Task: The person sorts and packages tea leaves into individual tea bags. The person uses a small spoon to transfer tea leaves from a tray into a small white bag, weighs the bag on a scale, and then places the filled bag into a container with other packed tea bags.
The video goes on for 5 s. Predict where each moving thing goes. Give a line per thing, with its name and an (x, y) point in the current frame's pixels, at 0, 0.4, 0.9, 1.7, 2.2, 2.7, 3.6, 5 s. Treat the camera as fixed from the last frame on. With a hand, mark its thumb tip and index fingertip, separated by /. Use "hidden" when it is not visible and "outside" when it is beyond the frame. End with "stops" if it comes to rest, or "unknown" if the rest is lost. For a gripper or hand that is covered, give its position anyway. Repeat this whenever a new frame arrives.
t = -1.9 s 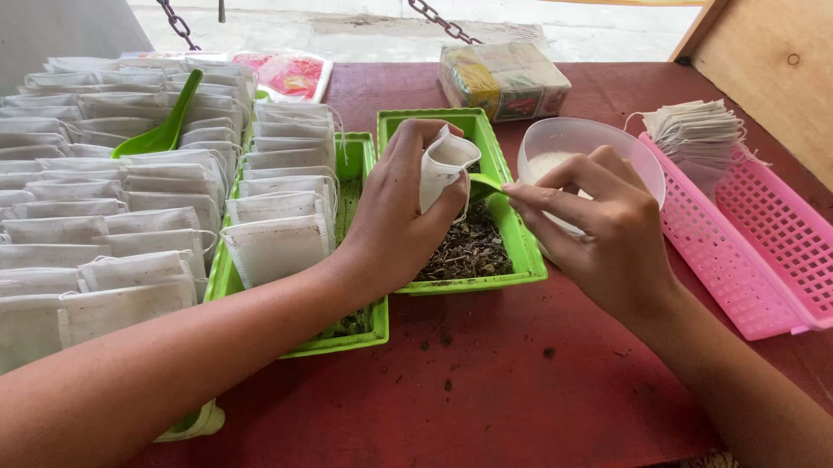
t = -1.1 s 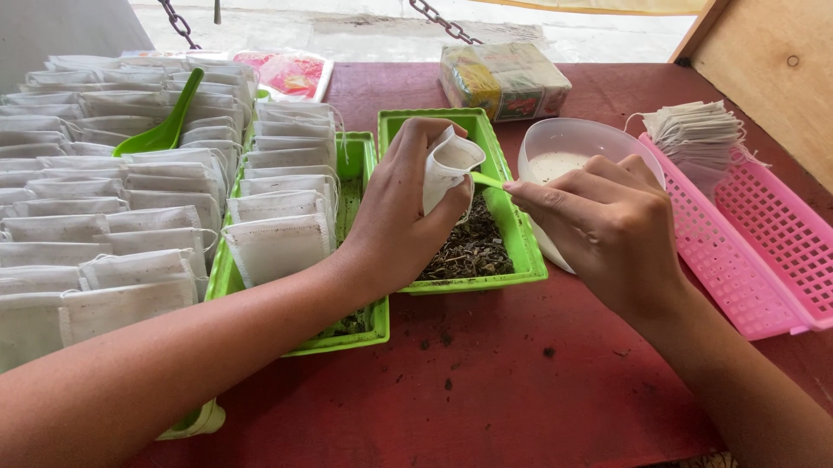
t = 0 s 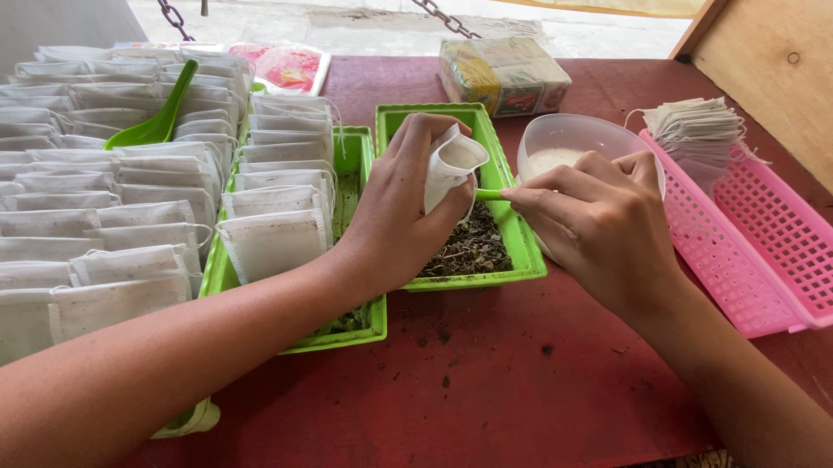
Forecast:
green plastic spoon: (487, 194) (491, 189) (497, 199) (508, 232) (496, 234) (500, 187) (490, 218) (481, 238)
right hand: (515, 204)/(501, 192) (513, 196)/(511, 184) (516, 188)/(534, 196) (531, 197)/(553, 213) (495, 229)/(520, 228) (516, 197)/(527, 201) (519, 205)/(515, 207) (490, 239)/(487, 232)

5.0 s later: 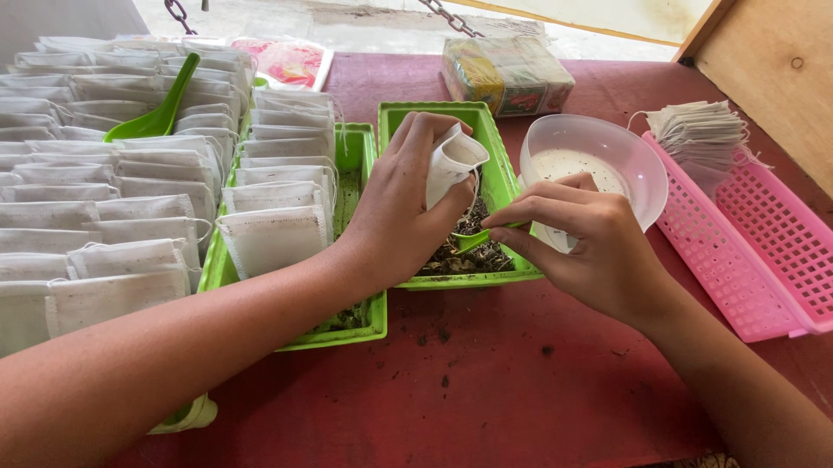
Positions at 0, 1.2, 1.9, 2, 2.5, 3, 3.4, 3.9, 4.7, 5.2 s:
white drawstring tea bag: (450, 168) (439, 155) (439, 168) (441, 170) (459, 183) (465, 188) (463, 195) (456, 175) (437, 169) (455, 177)
green plastic spoon: (482, 237) (506, 172) (544, 143) (544, 145) (539, 172) (515, 177) (501, 180) (518, 149) (499, 218) (485, 232)
left hand: (468, 179)/(460, 141) (454, 169)/(440, 138) (449, 185)/(459, 144) (454, 189)/(454, 145) (480, 214)/(471, 148) (487, 217)/(481, 163) (485, 218)/(490, 173) (491, 189)/(487, 161) (435, 150)/(440, 148) (483, 167)/(478, 156)
right hand: (491, 238)/(488, 231) (538, 181)/(539, 168) (600, 134)/(601, 133) (608, 134)/(605, 135) (592, 151)/(589, 154) (548, 176)/(549, 170) (535, 190)/(551, 189) (570, 172)/(606, 216) (524, 202)/(534, 205) (465, 260)/(482, 231)

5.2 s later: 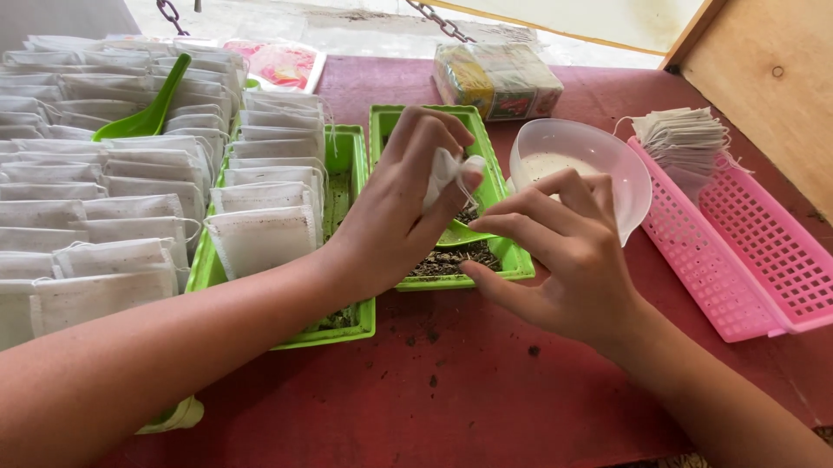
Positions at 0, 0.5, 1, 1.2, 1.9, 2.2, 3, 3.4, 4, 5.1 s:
white drawstring tea bag: (445, 178) (436, 182) (469, 158) (501, 139) (503, 156) (510, 154) (511, 181) (516, 168) (518, 176) (490, 138)
left hand: (473, 168)/(469, 157) (461, 155)/(439, 171) (488, 203)/(450, 115) (480, 193)/(469, 165) (491, 206)/(464, 200) (491, 196)/(470, 190) (494, 206)/(465, 200) (478, 198)/(472, 183) (484, 203)/(477, 185) (468, 164)/(458, 168)
right hand: (456, 260)/(472, 231) (459, 267)/(436, 228) (500, 204)/(505, 204) (517, 195)/(548, 188) (507, 204)/(541, 211) (509, 201)/(553, 218) (521, 190)/(531, 195) (509, 197)/(532, 189) (519, 204)/(531, 177) (515, 210)/(509, 175)

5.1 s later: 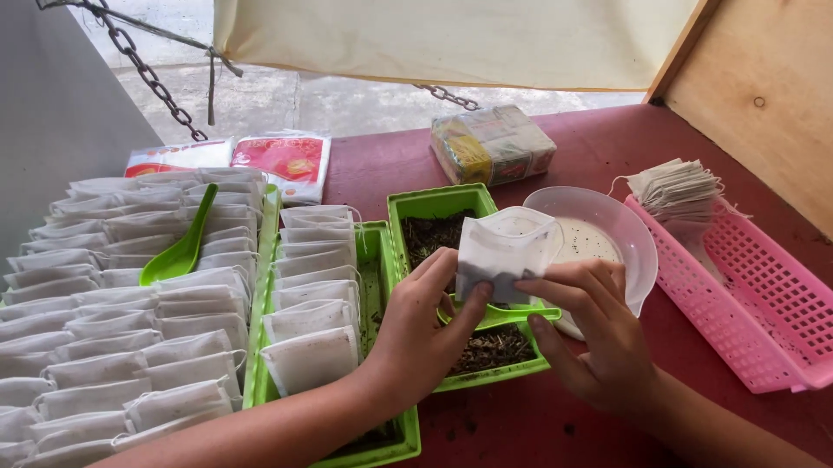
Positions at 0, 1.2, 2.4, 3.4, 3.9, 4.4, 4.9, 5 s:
white drawstring tea bag: (502, 256) (490, 260) (503, 295) (521, 290) stops
left hand: (486, 286)/(478, 290) (477, 276)/(458, 296) (496, 299)/(486, 310) (492, 294)/(479, 309) (491, 294)/(477, 302) (483, 292)/(478, 299) (483, 287)/(479, 295) (486, 290)/(484, 292)
right hand: (535, 318)/(525, 287) (527, 330)/(518, 286) (530, 332)/(567, 291) (525, 314)/(530, 297) (527, 311)/(531, 304) (538, 306)/(552, 312) (532, 309)/(532, 301) (534, 305)/(532, 294)

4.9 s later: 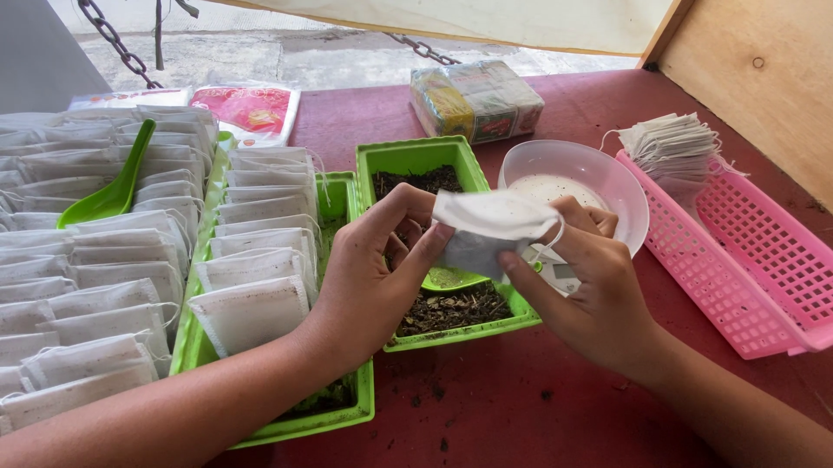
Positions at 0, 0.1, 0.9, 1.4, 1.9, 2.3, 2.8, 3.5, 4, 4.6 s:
white drawstring tea bag: (489, 233) (492, 235) (493, 226) (490, 235) (491, 224) (485, 226) (488, 225) (584, 165) (570, 185) (573, 191)
left hand: (449, 225)/(444, 236) (452, 229)/(449, 232) (447, 232)/(440, 236) (453, 236)/(437, 246) (470, 250)/(454, 255) (473, 254)/(456, 256) (478, 263)/(478, 239) (578, 175)/(557, 176) (561, 193)/(551, 179) (563, 160)/(559, 164)
right hand: (506, 256)/(506, 247) (508, 252)/(506, 239) (517, 241)/(518, 238) (516, 241)/(512, 234) (518, 243)/(512, 237) (493, 264)/(502, 244) (505, 253)/(503, 237) (595, 176)/(614, 181) (586, 188)/(605, 163) (600, 189)/(608, 139)

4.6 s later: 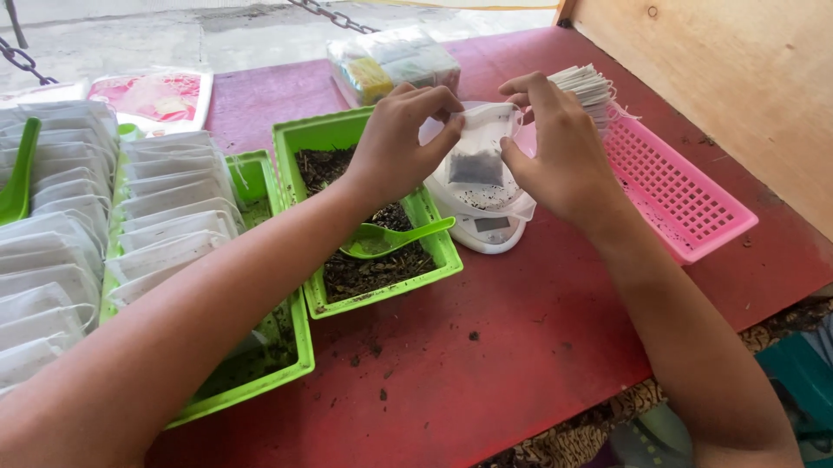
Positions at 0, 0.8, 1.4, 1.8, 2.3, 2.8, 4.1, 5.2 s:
left hand: (464, 120)/(462, 125) (437, 104)/(448, 90) (437, 114)/(446, 108) (436, 111)/(441, 106) (441, 113)/(440, 100) (444, 117)/(444, 103) (442, 125)/(445, 101) (444, 130)/(444, 102)
right hand: (504, 144)/(503, 96) (495, 128)/(502, 90) (479, 130)/(485, 111) (491, 114)/(491, 109) (486, 118)/(485, 110) (484, 123)/(483, 111) (478, 126)/(475, 116) (478, 129)/(473, 125)

